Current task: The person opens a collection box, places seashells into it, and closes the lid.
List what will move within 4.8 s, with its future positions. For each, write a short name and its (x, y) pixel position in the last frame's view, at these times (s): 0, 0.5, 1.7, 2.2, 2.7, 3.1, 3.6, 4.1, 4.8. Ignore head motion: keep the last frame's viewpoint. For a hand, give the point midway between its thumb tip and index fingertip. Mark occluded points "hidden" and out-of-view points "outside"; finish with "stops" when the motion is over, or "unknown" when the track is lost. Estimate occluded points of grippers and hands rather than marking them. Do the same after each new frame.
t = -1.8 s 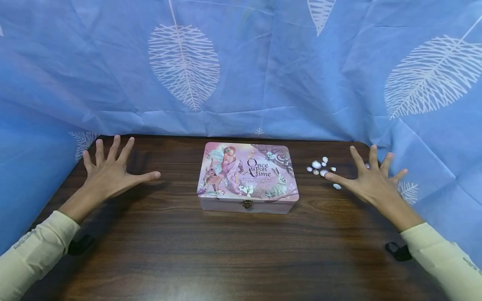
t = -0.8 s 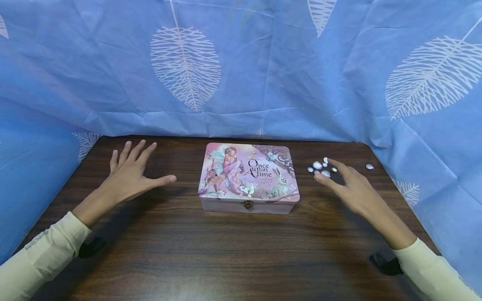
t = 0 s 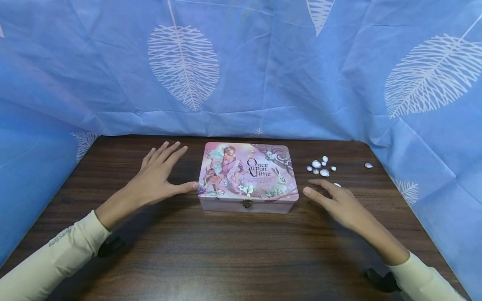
left hand: (197, 164) (208, 171) (218, 179) (221, 182) stops
right hand: (313, 184) (301, 201) (285, 213) (273, 215) (262, 215) (258, 215) (259, 218) (263, 218) (259, 218)

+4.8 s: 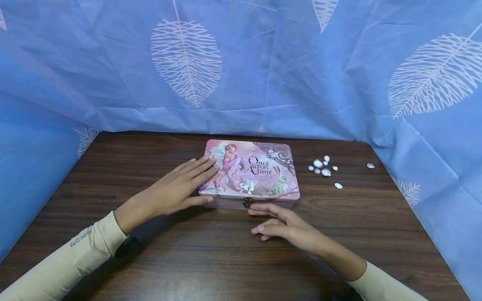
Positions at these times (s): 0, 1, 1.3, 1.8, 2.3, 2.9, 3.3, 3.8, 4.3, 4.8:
right hand: (260, 216) (302, 186) (301, 180) (305, 170) (308, 158) (311, 147) (313, 142) (313, 126) (310, 121) (306, 125)

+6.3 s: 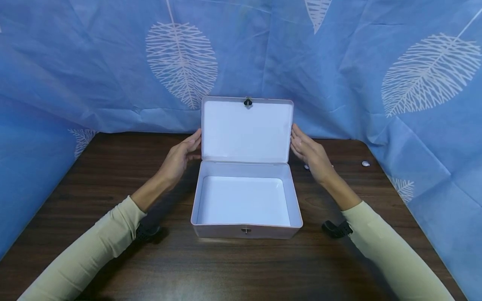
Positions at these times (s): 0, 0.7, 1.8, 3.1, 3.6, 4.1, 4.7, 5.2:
pink tin box with hinged lid: (246, 176) (246, 183) (246, 189) stops
right hand: (301, 131) (296, 137) (293, 142) (300, 143) (316, 149) (331, 159) (340, 172) (342, 179)

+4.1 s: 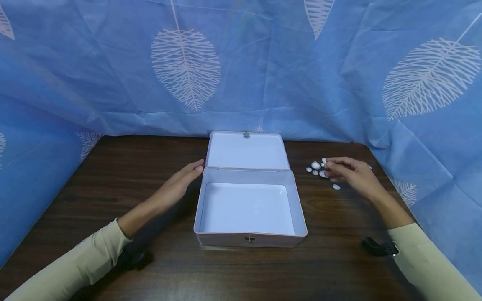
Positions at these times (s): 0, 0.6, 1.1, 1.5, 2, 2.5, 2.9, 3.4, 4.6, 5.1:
small white seashell: (336, 186) (336, 186) (336, 186) (336, 186) (336, 186) (336, 186) (335, 184) (335, 181) (323, 169) (320, 165)
left hand: (208, 163) (214, 179) (219, 192) (221, 195) (220, 197) (220, 197) (220, 196) (221, 196) stops
right hand: (333, 161) (343, 175) (344, 182) (341, 183) (340, 186) (340, 187) (340, 185) (342, 181) (328, 172) (326, 167)

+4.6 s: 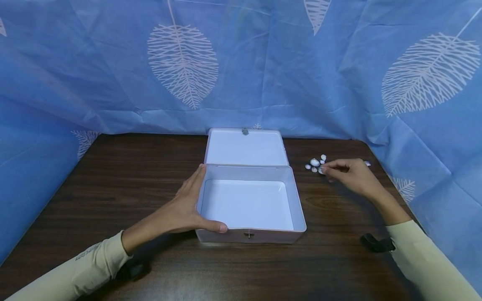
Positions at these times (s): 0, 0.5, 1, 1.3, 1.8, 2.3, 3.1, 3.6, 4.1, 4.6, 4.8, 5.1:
small white seashell: (322, 166) (319, 162) (310, 158) (305, 159) (291, 159) (278, 162) (266, 170) (279, 198) stops
right hand: (327, 169) (324, 164) (316, 160) (311, 160) (297, 160) (284, 164) (271, 171) (272, 172) (284, 170) (298, 169) (302, 168) (313, 165)

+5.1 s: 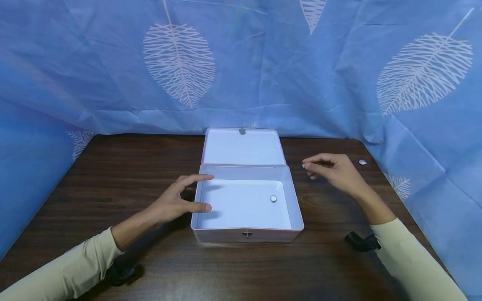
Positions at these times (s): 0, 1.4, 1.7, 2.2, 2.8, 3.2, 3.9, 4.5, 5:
larger white oval seashell: (321, 169) (321, 169) (321, 169) (320, 170) (320, 169) (320, 170) (318, 165) (307, 163) (297, 158)
right hand: (310, 164) (331, 168) (328, 171) (326, 172) (325, 171) (326, 171) (324, 168) (313, 165) (304, 161)

